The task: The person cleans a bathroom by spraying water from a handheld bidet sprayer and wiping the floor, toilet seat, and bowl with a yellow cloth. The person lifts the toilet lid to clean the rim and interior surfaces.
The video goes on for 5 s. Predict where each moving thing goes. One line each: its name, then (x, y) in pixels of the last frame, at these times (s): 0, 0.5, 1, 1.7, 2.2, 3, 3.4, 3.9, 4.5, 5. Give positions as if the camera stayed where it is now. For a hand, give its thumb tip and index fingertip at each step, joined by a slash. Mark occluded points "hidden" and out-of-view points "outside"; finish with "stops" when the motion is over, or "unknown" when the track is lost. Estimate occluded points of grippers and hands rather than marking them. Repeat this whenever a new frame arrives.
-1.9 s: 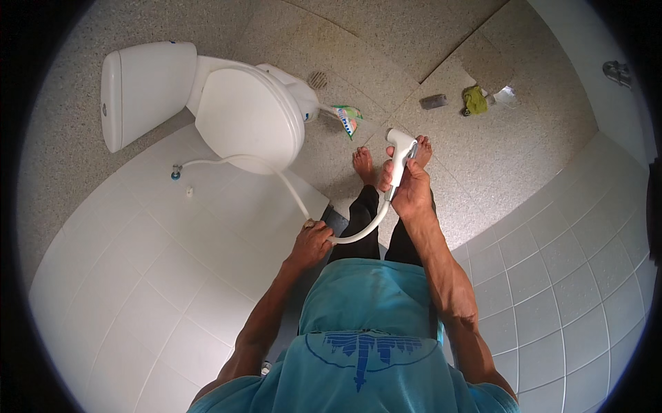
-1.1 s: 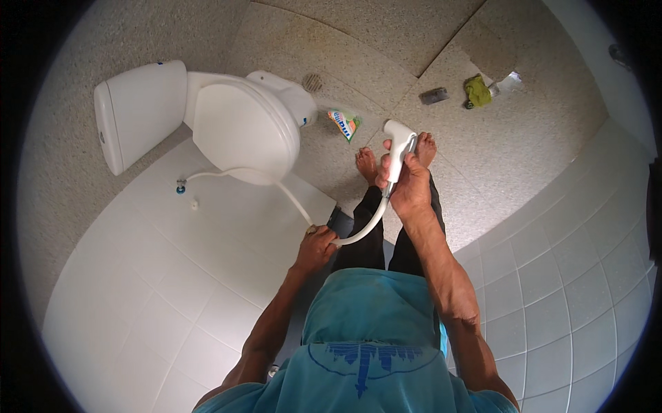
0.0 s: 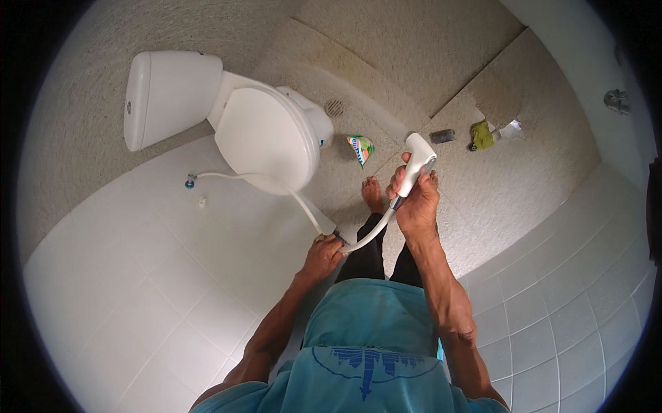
white handheld bidet sprayer with hose: (418, 162) (413, 179) (431, 191) (451, 210) (476, 232) (471, 246) (387, 210) (323, 220) (292, 184) (266, 151)
left hand: (343, 255)/(342, 248) (335, 261)/(333, 255) (338, 262)/(334, 256) (344, 258)/(342, 252) (350, 252)/(350, 245) (347, 263)/(342, 253) (361, 269)/(366, 270) (319, 260)/(324, 257) (309, 204)/(313, 202) (286, 162)/(288, 163)
right hand: (428, 171)/(404, 155) (422, 184)/(403, 173) (440, 197)/(421, 182) (457, 218)/(446, 199) (484, 238)/(474, 221) (480, 261)/(472, 231) (401, 220)/(377, 203) (442, 223)/(439, 211) (493, 218)/(492, 212) (493, 174)/(488, 158)

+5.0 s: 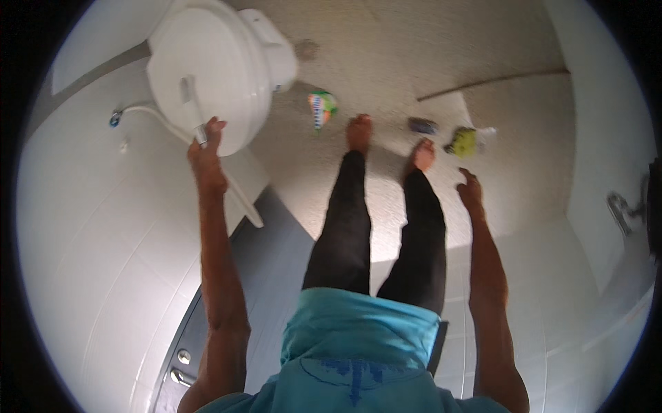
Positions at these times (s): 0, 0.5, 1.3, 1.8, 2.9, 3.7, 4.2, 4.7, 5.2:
white handheld bidet sprayer with hose: (192, 105) (204, 89) (190, 86) (195, 82) (215, 92) (183, 127) (187, 131) (193, 140) (198, 147)
yellow cloth: (463, 141) (463, 141) (465, 145) (470, 141) (364, 22) outside outside (308, 11) outside
left hand: (216, 126)/(221, 122) (235, 97)/(235, 106) (208, 102)/(202, 108) (221, 96)/(205, 102) (232, 105)/(213, 112) (215, 124)/(193, 134) (217, 126)/(195, 137) (220, 130)/(196, 143) (223, 136)/(200, 148)
right hand: (460, 186)/(461, 167) (460, 169)/(467, 148) (465, 149)/(474, 146) (487, 147)/(474, 137) (389, 31)/(380, 26) (347, 14)/(337, 3) (350, 15)/(342, 4) (328, 23)/(314, 17) (333, 22)/(324, 9)

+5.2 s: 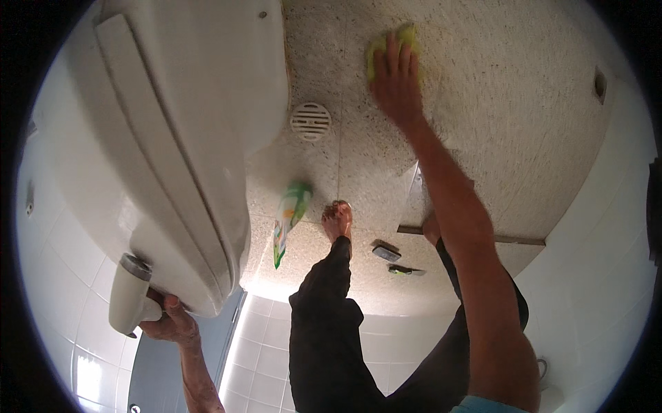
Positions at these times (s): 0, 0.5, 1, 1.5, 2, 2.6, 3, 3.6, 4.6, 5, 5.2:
white handheld bidet sprayer with hose: (131, 299) (129, 298) (140, 299) (143, 300) (139, 299) (140, 299) (149, 302) (143, 302) (132, 301) (143, 276) (143, 262)
yellow cloth: (392, 50) (384, 141) (394, 104) (428, 21) (424, 10) (362, 8) (389, 25) (345, 95) (423, 11) (495, 92) (507, 131)
left hand: (166, 293)/(130, 282) (163, 294)/(128, 284) (168, 294)/(135, 286) (170, 296)/(137, 286) (167, 295)/(134, 283) (169, 296)/(136, 284) (175, 297)/(145, 284) (168, 295)/(138, 284) (162, 296)/(131, 287) (168, 283)/(137, 272) (167, 276)/(139, 263)
right hand: (376, 80)/(382, 53) (377, 157)/(370, 139) (385, 122)/(380, 104) (411, 37)/(421, 13) (411, 33)/(407, 11) (362, 30)/(351, 11) (375, 45)/(365, 29) (346, 123)/(331, 117) (414, 37)/(403, 18) (501, 78)/(498, 70) (525, 120)/(513, 109)

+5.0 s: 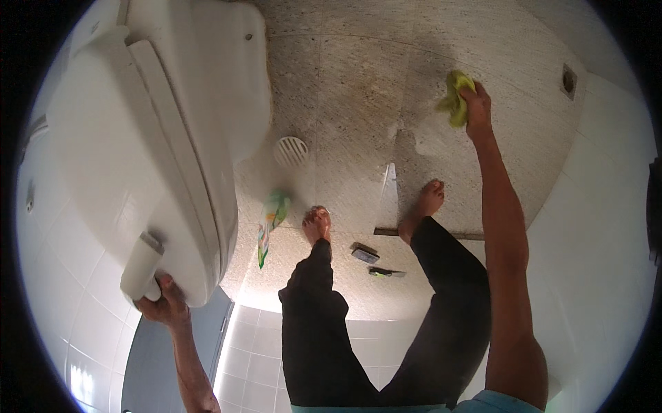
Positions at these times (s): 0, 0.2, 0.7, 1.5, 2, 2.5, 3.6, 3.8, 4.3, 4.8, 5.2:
white handheld bidet sprayer with hose: (141, 271) (141, 257) (136, 247) (118, 272) (111, 279) (121, 287) (124, 286) (126, 286) (136, 294) (140, 268) (172, 237)
yellow cloth: (457, 97) (470, 132) (476, 149) (345, 163) (411, 66) (335, 117) (373, 102) (358, 131) (292, 66) (382, 144) (389, 164)
left hand: (163, 277)/(135, 267) (163, 269)/(137, 258) (159, 263)/(131, 253) (150, 275)/(118, 267) (146, 276)/(115, 268) (149, 281)/(121, 274) (151, 283)/(123, 276) (153, 284)/(125, 277) (158, 287)/(134, 281) (162, 278)/(143, 271) (171, 261)/(144, 251)
right hand: (462, 84)/(460, 77) (487, 120)/(475, 111) (473, 135)/(473, 134) (343, 179)/(327, 168) (414, 76)/(416, 56) (336, 129)/(318, 119) (363, 114)/(351, 101) (352, 133)/(338, 125) (283, 80)/(271, 69) (375, 164)/(366, 158) (400, 129)/(386, 132)

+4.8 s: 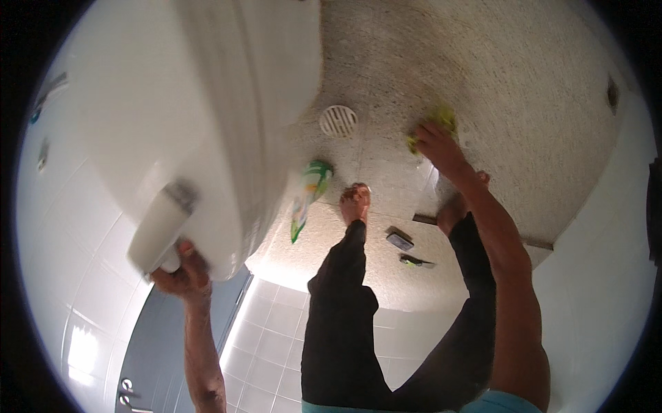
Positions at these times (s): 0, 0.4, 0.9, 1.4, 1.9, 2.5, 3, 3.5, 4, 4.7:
white handheld bidet sprayer with hose: (160, 229) (202, 196) (205, 194) (200, 195) (216, 194) (219, 192) (208, 197) (227, 192) (236, 189) (260, 208)
yellow cloth: (433, 128) (451, 146) (463, 149) (405, 118) outside outside (304, 186) outside outside outside
left hand: (184, 242)/(162, 233) (197, 223)/(166, 209) (203, 220)/(170, 206) (198, 224)/(167, 209) (206, 221)/(173, 206) (210, 219)/(175, 205) (202, 222)/(171, 206) (219, 221)/(184, 201) (227, 220)/(190, 195) (243, 233)/(202, 202)
right hand: (424, 148)/(416, 140) (466, 110)/(451, 112) (475, 127)/(454, 110) (414, 118)/(423, 75) unknown

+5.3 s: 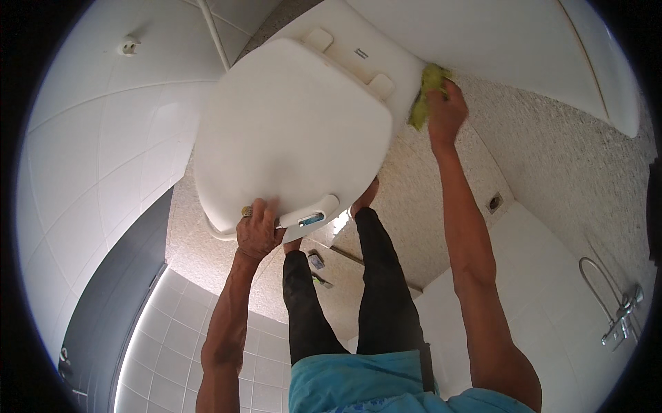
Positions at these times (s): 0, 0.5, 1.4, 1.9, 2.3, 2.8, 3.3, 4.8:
yellow cloth: (428, 93) (335, 27) (301, 24) (330, 27) (366, 52) (378, 61) (353, 51) (359, 126)
right hand: (430, 92)/(435, 81) (347, 43)/(336, 28) (316, 21)/(300, 22) (337, 33)/(326, 26) (373, 65)/(367, 61) (383, 66)/(381, 65) (361, 67)/(352, 58) (377, 132)/(362, 116)

